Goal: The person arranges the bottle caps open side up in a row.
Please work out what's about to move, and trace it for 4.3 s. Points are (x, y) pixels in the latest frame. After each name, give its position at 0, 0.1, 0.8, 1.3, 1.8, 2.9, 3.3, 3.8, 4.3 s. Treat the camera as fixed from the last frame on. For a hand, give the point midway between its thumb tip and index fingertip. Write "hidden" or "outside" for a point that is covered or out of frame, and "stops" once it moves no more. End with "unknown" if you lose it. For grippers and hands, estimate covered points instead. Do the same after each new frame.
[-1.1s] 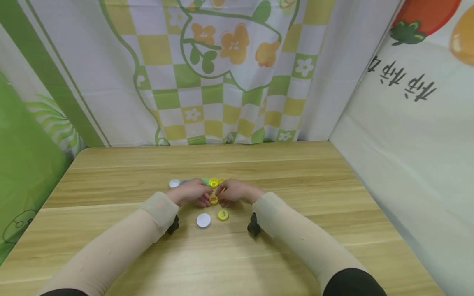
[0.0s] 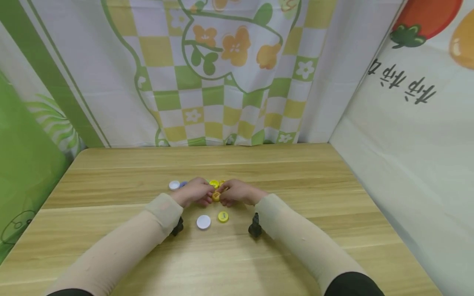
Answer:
orange bottle cap: (216, 197) (216, 196) (219, 191) (225, 185) (231, 179) (234, 179) (236, 179) (239, 179) (241, 179)
left hand: (217, 192) (218, 192) (221, 188) (226, 181) (231, 176) (235, 176) (237, 177) (241, 176) (243, 175)
right hand: (223, 196) (223, 197) (226, 192) (231, 185) (236, 179) (242, 180) (244, 179) (247, 177) (250, 178)

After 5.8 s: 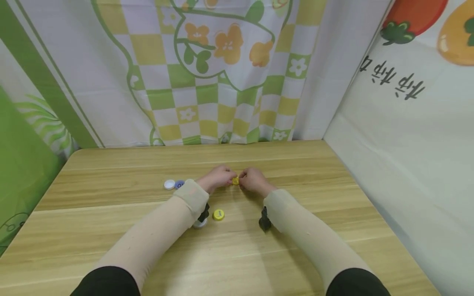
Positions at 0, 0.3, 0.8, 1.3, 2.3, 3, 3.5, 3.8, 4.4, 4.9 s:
yellow bottle cap: (218, 214) (218, 214) (218, 214) (218, 214) (218, 215) (220, 215) (223, 211) (225, 210) (227, 200) (231, 190)
left hand: (238, 175) (235, 173) (229, 188) (223, 200) (220, 207) (225, 209) (226, 204) (227, 203) (229, 197) (232, 190)
right hand: (244, 180) (247, 179) (239, 190) (233, 205) (227, 215) (226, 215) (228, 212) (230, 211) (233, 202) (236, 190)

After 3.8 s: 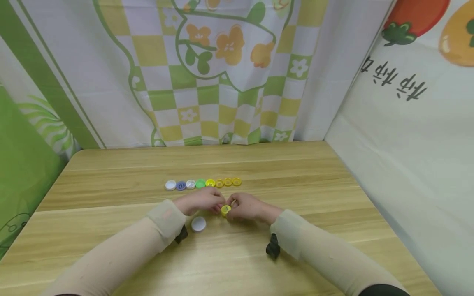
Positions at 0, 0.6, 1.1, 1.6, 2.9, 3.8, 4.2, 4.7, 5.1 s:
yellow bottle cap: (226, 210) (228, 201) (232, 191) (234, 186) (242, 177) (246, 179) stops
left hand: (228, 204) (230, 198) (233, 191) (236, 183) (242, 173) (247, 173) (247, 174) (236, 174) (217, 179)
right hand: (231, 212) (234, 203) (237, 191) (240, 184) (250, 176) (254, 178) (254, 179) (255, 180) (250, 183)

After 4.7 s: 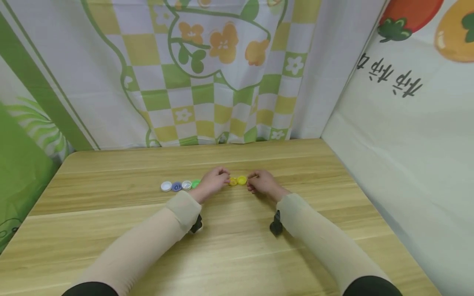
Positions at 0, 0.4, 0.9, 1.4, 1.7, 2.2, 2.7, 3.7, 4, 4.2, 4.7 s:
white bottle cap: (198, 228) (198, 228) (198, 228) (198, 228) (198, 228) (195, 225) (199, 219) (211, 199) (214, 194) (217, 191) (221, 186)
left hand: (232, 174) (213, 180) (201, 196) (192, 209) (190, 215) (196, 223) (203, 221) (215, 201) (217, 195) (218, 193) (225, 187)
right hand: (251, 179) (247, 182) (226, 200) (214, 216) (209, 222) (205, 226) (206, 222) (216, 201) (219, 195) (221, 192) (228, 186)

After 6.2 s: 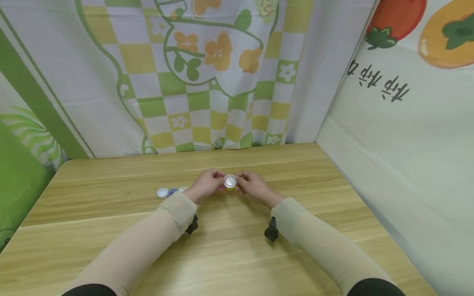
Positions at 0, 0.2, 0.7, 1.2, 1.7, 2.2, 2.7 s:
white bottle cap: (230, 182) (231, 180) (237, 178) (244, 178) (248, 181) stops
left hand: (229, 179) (230, 178) (236, 174) (243, 173) (248, 174) stops
right hand: (238, 179) (240, 178) (246, 178) (253, 178) (257, 180) stops

